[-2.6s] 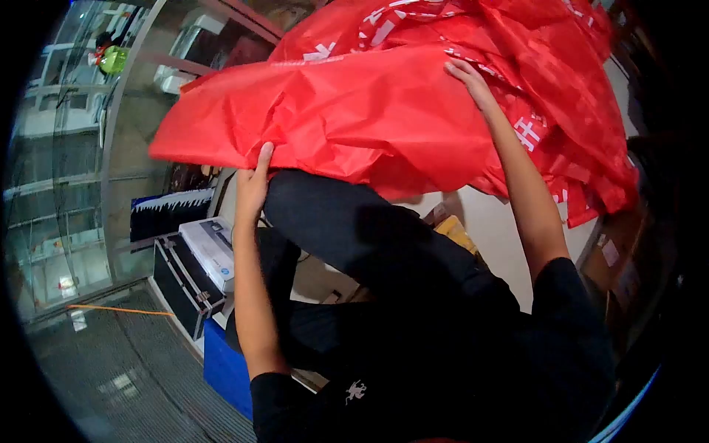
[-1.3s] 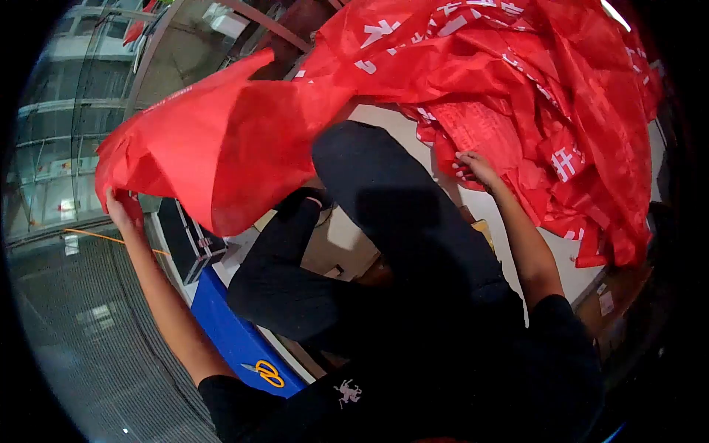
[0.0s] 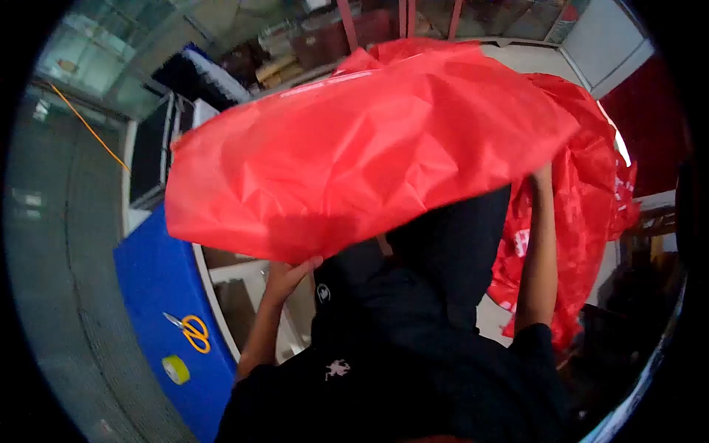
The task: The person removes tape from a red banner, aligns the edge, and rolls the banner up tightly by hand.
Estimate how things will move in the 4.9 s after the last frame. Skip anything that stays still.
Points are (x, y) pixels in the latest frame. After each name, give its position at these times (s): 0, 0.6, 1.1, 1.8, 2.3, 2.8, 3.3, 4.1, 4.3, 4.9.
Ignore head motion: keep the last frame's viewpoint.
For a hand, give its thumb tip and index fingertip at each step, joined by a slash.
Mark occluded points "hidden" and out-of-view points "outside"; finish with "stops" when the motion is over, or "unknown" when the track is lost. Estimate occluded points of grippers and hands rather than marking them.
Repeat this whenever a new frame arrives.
red banner with white lettering: (388, 150) (442, 157) (414, 105) (393, 120) (364, 143) (399, 182) (420, 112) (376, 123) (365, 132) (357, 163)
left hand: (317, 258)/(307, 235) (308, 126)/(318, 131) (258, 49)/(244, 44) (206, 121)/(211, 109) (196, 139)/(205, 132) (205, 211)/(211, 201) (224, 82)/(233, 78) (224, 157)/(228, 146) (233, 172)/(236, 165) (210, 210)/(220, 204)
right hand: (520, 142)/(520, 133) (508, 238)/(505, 219) (514, 57)/(509, 62) (540, 159)/(537, 154) (544, 161)/(532, 158) (495, 220)/(493, 214) (505, 85)/(506, 85) (546, 167)/(538, 154) (544, 176)/(536, 165) (542, 192)/(538, 187)

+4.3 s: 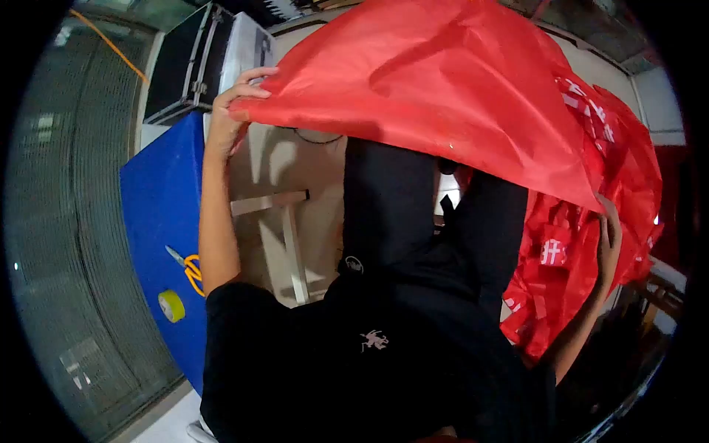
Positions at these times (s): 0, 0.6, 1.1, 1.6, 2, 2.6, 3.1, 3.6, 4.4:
red banner with white lettering: (454, 94) (431, 127) (440, 127) (461, 146) (470, 145) (479, 143) (459, 136) (458, 135) (464, 135)
left hand: (261, 103)/(267, 94) (223, 153)/(237, 144) (231, 156)/(234, 156) (242, 150)/(244, 152) (242, 144)/(241, 140) (241, 156)/(252, 140) (239, 147)/(255, 136) (249, 151)/(258, 145) (234, 153)/(239, 150)
right hand: (603, 214)/(600, 199) (591, 224)/(590, 217) (588, 232)/(585, 233) (573, 229)/(570, 220) (579, 217)/(579, 213) (589, 226)/(587, 211) (589, 221)/(591, 209) (597, 216)/(597, 209) (602, 207)/(601, 200)

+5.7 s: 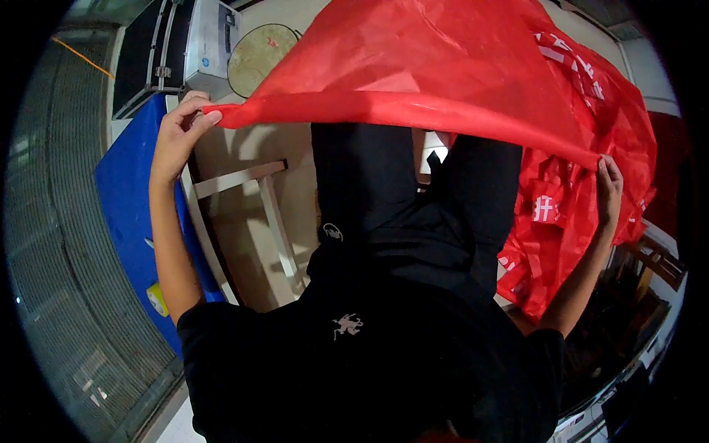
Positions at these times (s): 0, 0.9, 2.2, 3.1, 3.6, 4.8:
red banner with white lettering: (449, 72) (453, 81) (400, 82) (377, 122) (384, 98) (362, 96)
strip of clear tape: hidden hidden (202, 180) (263, 168) hidden (286, 150)
left hand: (216, 113)/(218, 106) (208, 118)/(213, 75) (222, 166)/(220, 154) (280, 165)/(262, 155) (297, 137)/(260, 121) (257, 138)/(281, 134)
right hand: (600, 162)/(597, 156) (551, 184)/(560, 163) (539, 124)/(534, 102) (510, 182)/(515, 158) (294, 121)/(291, 128) (297, 150)/(294, 147)

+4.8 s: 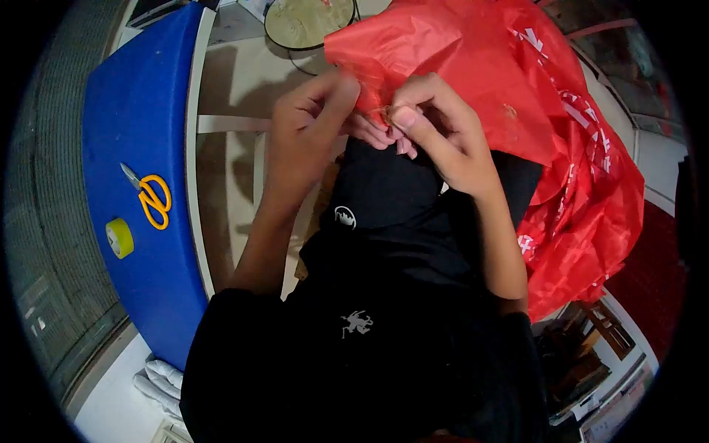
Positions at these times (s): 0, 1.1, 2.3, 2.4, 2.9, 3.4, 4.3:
red banner with white lettering: (493, 100) (517, 96) (508, 86) (514, 88) (521, 90) (524, 89) (528, 93)
strip of clear tape: (380, 111) (406, 141) (419, 121) (409, 121) (418, 124) (429, 127) (442, 136)
left hand: (352, 82)/(373, 91) (405, 182)/(420, 137) (403, 105)/(409, 105) (396, 97)/(411, 98) (413, 89)/(429, 103) (408, 75)/(416, 92) (439, 78)/(447, 103)
right hand: (402, 117)/(392, 111) (443, 135)/(436, 100) (432, 132)/(437, 97) (436, 128)/(432, 97) (442, 146)/(438, 119) (440, 146)/(456, 108) (453, 161)/(456, 131)

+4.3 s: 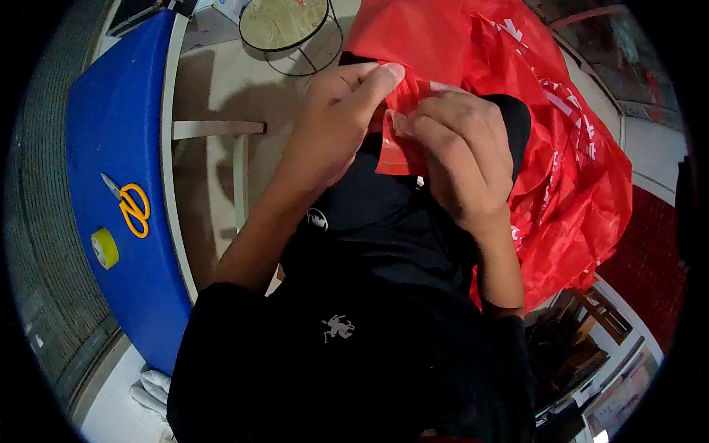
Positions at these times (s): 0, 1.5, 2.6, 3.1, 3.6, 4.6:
red banner with white lettering: (493, 72) (491, 80) (461, 74) (463, 83) (460, 83) (429, 77)
strip of clear tape: (400, 124) (511, 230) hidden hidden hidden hidden
left hand: (395, 64)/(407, 90) (382, 36)/(396, 34) (319, 32)/(324, 24) (245, 19)/(248, 12) outside/(244, 3) (235, 23)/(231, 26)
right hand: (414, 150)/(414, 117) (489, 242)/(553, 222) (566, 198)/(562, 180) (527, 237)/(513, 251) (451, 292)/(443, 293) (425, 304)/(423, 307)

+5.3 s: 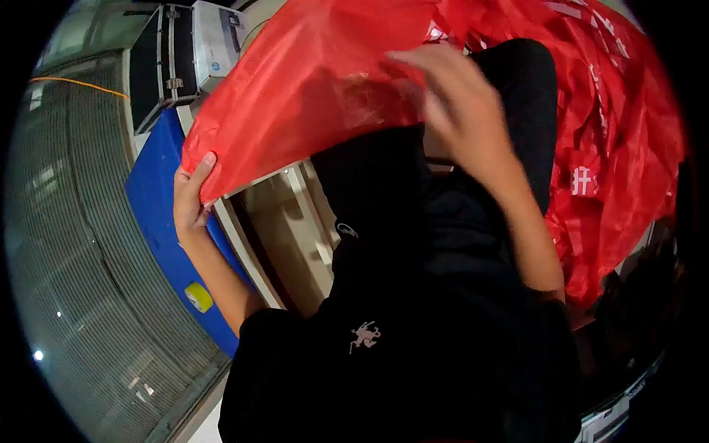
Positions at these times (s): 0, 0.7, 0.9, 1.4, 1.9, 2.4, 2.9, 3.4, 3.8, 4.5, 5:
red banner with white lettering: (354, 61) (422, 45) (424, 43) (397, 72) (377, 75) (433, 41) (435, 9) (575, 72) (553, 51) (529, 36) (521, 32)
small piece of clear tape: (357, 80) (337, 99) (332, 97) (458, 201) hidden hidden hidden hidden hidden hidden hidden
left hand: (208, 157)/(213, 146) (331, 53)/(352, 32) (342, 47)/(349, 38) (327, 39)/(331, 33) (361, 173)/(371, 134) (254, 96)/(258, 80) (73, 133)/(72, 128) outside (400, 48)/(386, 29) (399, 18)/(393, 29) (444, 8)/outside
right hand: (418, 88)/(409, 60) (343, 99)/(336, 84) (346, 109)/(335, 93) (458, 206)/(466, 187) (561, 235)/(553, 237) (523, 265)/(520, 269) (520, 260)/(520, 265) (508, 261)/(507, 258) (509, 269)/(500, 281) (504, 279)/(491, 285) (482, 267)/(477, 270)

